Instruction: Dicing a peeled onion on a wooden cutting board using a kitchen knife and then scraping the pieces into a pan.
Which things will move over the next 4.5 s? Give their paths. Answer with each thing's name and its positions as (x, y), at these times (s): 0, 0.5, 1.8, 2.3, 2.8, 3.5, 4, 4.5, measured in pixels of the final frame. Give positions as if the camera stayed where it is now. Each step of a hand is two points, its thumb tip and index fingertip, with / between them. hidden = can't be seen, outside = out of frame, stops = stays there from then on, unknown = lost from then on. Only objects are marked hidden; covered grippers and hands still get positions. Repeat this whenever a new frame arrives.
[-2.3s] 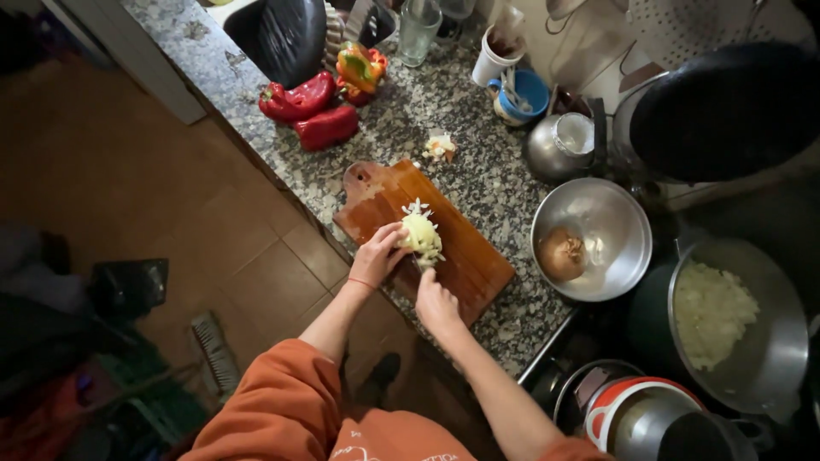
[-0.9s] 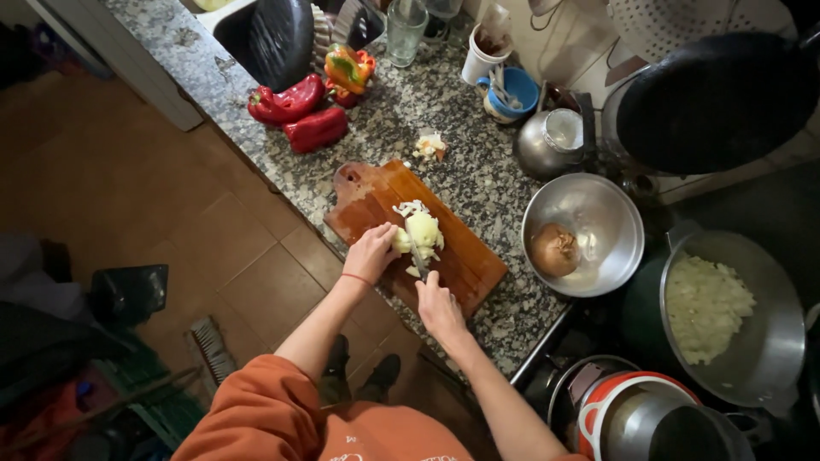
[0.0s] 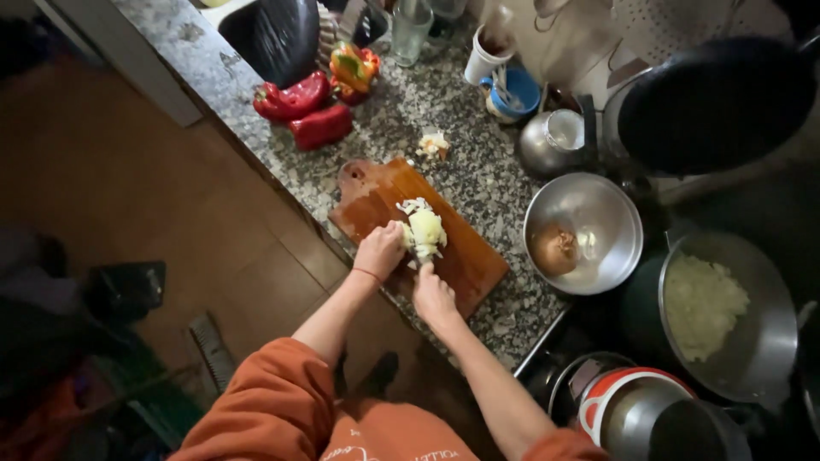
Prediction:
kitchen knife: (419, 257) (413, 253) (413, 256) (411, 260) (410, 256) (407, 253) (446, 277) (451, 297)
left hand: (397, 239)/(395, 232) (400, 247)/(397, 228) (399, 244)/(399, 225) (398, 243)/(396, 224) (398, 242)/(395, 222) (395, 244)/(394, 225) (397, 255)/(404, 239) (421, 278)/(420, 268)
right hand: (417, 277)/(427, 273) (412, 278)/(424, 275) (411, 274)/(421, 272) (415, 286)/(421, 276) (409, 274)/(423, 267) (408, 276)/(414, 267) (450, 302)/(463, 303) (457, 330)/(470, 327)

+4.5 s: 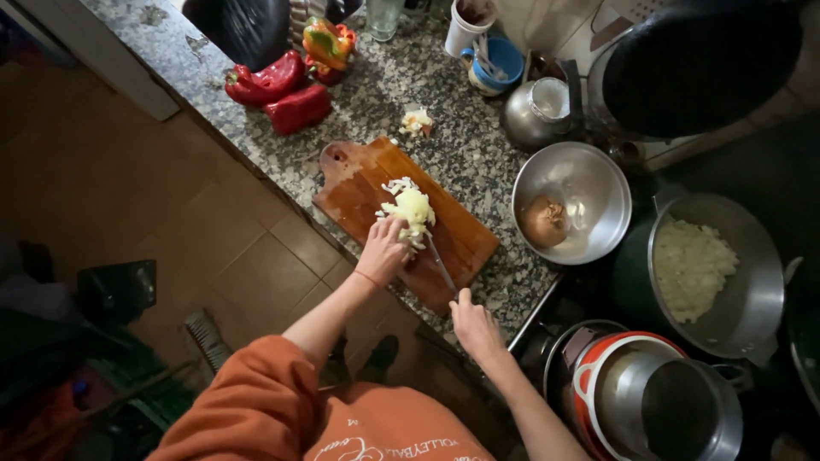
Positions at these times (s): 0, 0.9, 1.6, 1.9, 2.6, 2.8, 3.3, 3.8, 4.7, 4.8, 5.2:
kitchen knife: (443, 271) (431, 282) (432, 277) (424, 272) (446, 277) (444, 270) (451, 275) (450, 279) (452, 258) (451, 254) (443, 252)
left hand: (412, 255)/(410, 246) (404, 257)/(404, 252) (404, 253)/(400, 252) (404, 250)/(399, 250) (423, 250)/(418, 246) (420, 254)/(422, 247) (427, 256)/(427, 253) (424, 248)/(421, 245) (422, 233)/(416, 227) (399, 203)/(400, 196) (392, 190)/(389, 188)
right hand: (452, 303)/(465, 300) (434, 307)/(446, 304) (438, 301)/(448, 300) (430, 295)/(441, 285) (450, 303)/(460, 299) (454, 298)/(462, 282) (454, 302)/(465, 292) (453, 302)/(465, 301) (457, 287)/(469, 286) (457, 285)/(470, 283) (446, 280)/(460, 280)

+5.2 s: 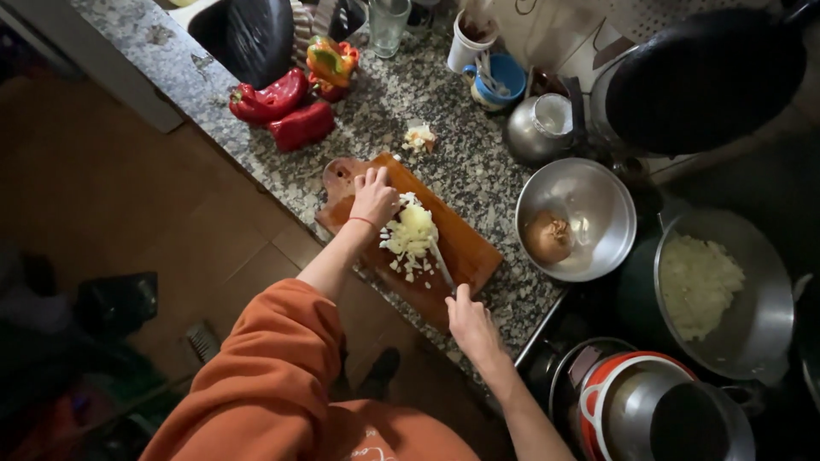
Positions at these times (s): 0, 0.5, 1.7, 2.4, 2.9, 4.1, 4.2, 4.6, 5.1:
kitchen knife: (445, 270) (415, 261) (396, 259) (395, 258) (390, 254) (427, 263) (427, 263) (420, 257) (449, 304)
left hand: (395, 206)/(392, 204) (373, 215)/(366, 205) (373, 243)/(371, 241) (373, 240)/(367, 241) (373, 239)/(368, 240) (412, 289)/(429, 259) (407, 280)/(419, 247) (343, 210)/(402, 222) (363, 215)/(336, 195)
right hand: (448, 298)/(462, 298) (422, 278)/(434, 271) (394, 273)/(407, 273) (393, 274)/(405, 273) (392, 271)/(403, 268) (432, 274)/(447, 271) (433, 278)/(448, 275) (437, 280)/(441, 282) (453, 330)/(459, 329)

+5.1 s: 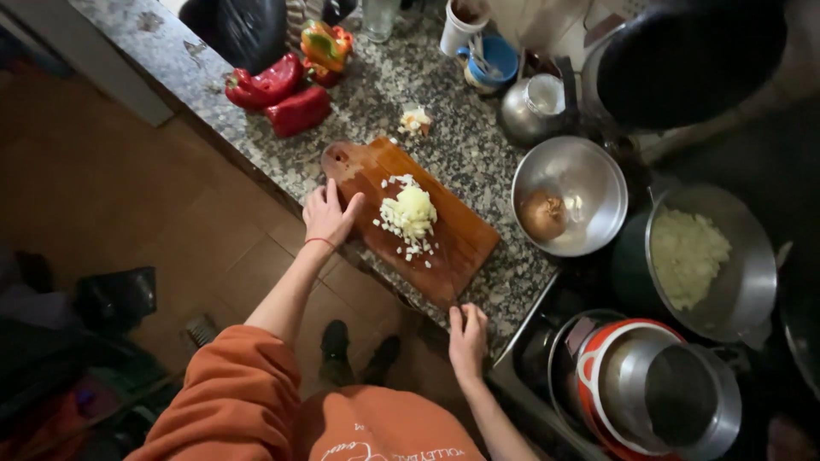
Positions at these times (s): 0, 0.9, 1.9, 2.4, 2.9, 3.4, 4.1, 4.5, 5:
wooden cutting board: (406, 222) (398, 252) (622, 290) (714, 304) (719, 311) (723, 315) (705, 314) (711, 312) (698, 303)
kitchen knife: (451, 284) (472, 300) (747, 403) (791, 376) (769, 318) (774, 350) (769, 307) (754, 303) (775, 296)
peeled, diced onion: (410, 211) (404, 247) (660, 278) (763, 298) (746, 268) (813, 290) (784, 269) stops
left hand: (360, 200)/(332, 181) (357, 260)/(371, 268) (594, 281)/(610, 284) (702, 299)/(706, 309) (711, 303)/(713, 321) (719, 310)/(719, 323) (694, 307)/(690, 312) (701, 303)/(698, 313) (685, 296)/(684, 306)
right hand: (456, 309)/(461, 309) (467, 328)/(459, 332) (781, 442)/(772, 418) outside/(817, 387) (788, 336)/(789, 331) (790, 376)/(793, 367) (783, 331)/(787, 335) (769, 340)/(773, 341) (785, 323)/(792, 326)

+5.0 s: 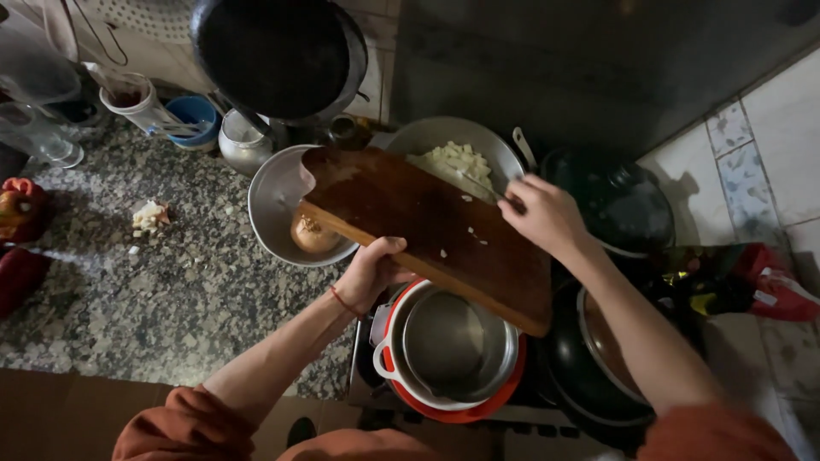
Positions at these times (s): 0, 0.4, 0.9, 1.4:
wooden cutting board: (428, 236) (416, 223) (403, 225) (393, 239)
kitchen knife: (484, 188) (490, 256) (508, 233) (492, 179)
left hand: (396, 241)/(408, 248) (389, 235)/(399, 240) (369, 234)/(381, 238) (351, 252)/(367, 256)
right hand: (505, 205)/(513, 204) (520, 277)/(521, 269) (536, 242)/(537, 232) (518, 191)/(518, 183)

